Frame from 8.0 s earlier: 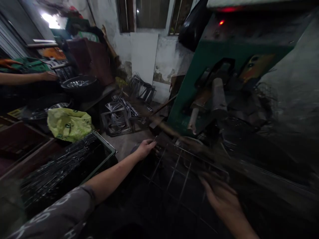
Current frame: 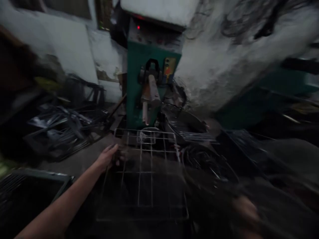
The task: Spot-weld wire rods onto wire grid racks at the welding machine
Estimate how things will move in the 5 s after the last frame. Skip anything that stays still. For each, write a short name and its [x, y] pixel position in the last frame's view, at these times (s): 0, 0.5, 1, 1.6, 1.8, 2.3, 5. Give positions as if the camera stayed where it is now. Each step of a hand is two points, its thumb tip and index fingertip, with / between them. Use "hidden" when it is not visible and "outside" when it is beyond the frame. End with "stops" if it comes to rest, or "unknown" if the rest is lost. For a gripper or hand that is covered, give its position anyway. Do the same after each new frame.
wire grid rack: [145, 173] [146, 169] [146, 166] [140, 165] [142, 164] [147, 154] [139, 158]
left hand: [119, 146]/[122, 146] [119, 146]/[123, 148] [122, 146]/[126, 149] [119, 146]/[124, 149] [119, 145]/[124, 148] [125, 135]/[130, 138] [112, 139]/[122, 139]

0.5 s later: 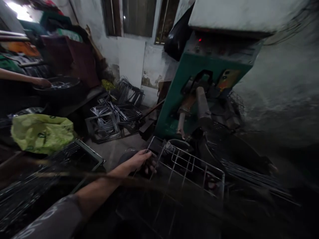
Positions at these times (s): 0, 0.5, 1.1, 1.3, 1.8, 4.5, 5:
wire grid rack: [175, 189] [177, 187] [168, 182] [171, 181] [178, 172] [167, 172] [174, 174]
left hand: [152, 152]/[154, 156] [155, 154]/[157, 157] [153, 153]/[155, 156] [153, 151]/[155, 155] [161, 143]/[163, 148] [145, 142]/[155, 146] [146, 142]/[151, 147]

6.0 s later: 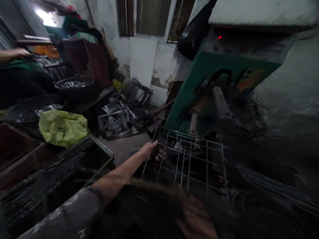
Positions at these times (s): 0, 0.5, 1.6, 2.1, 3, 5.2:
wire grid rack: [186, 171] [186, 175] [196, 161] [195, 152] [185, 118] [189, 121]
thin wire rod: [182, 169] [186, 173] hidden [196, 150] hidden hidden
left hand: [158, 141]/[162, 148] [161, 143]/[165, 150] [171, 132]/[175, 138] [170, 127]/[176, 132] [167, 106]/[172, 108] [174, 135]/[167, 131]
right hand: [184, 217]/[174, 191] [186, 227]/[178, 197] unknown

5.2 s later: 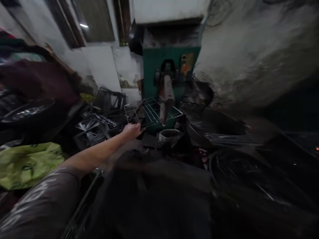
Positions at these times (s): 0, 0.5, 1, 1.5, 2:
wire grid rack: [152, 113] [142, 132] [150, 144] [151, 141] [148, 137]
left hand: [143, 129]/[137, 128] [123, 142]/[118, 143] [130, 150]/[126, 153] [133, 146]/[126, 151] [137, 140]/[126, 146]

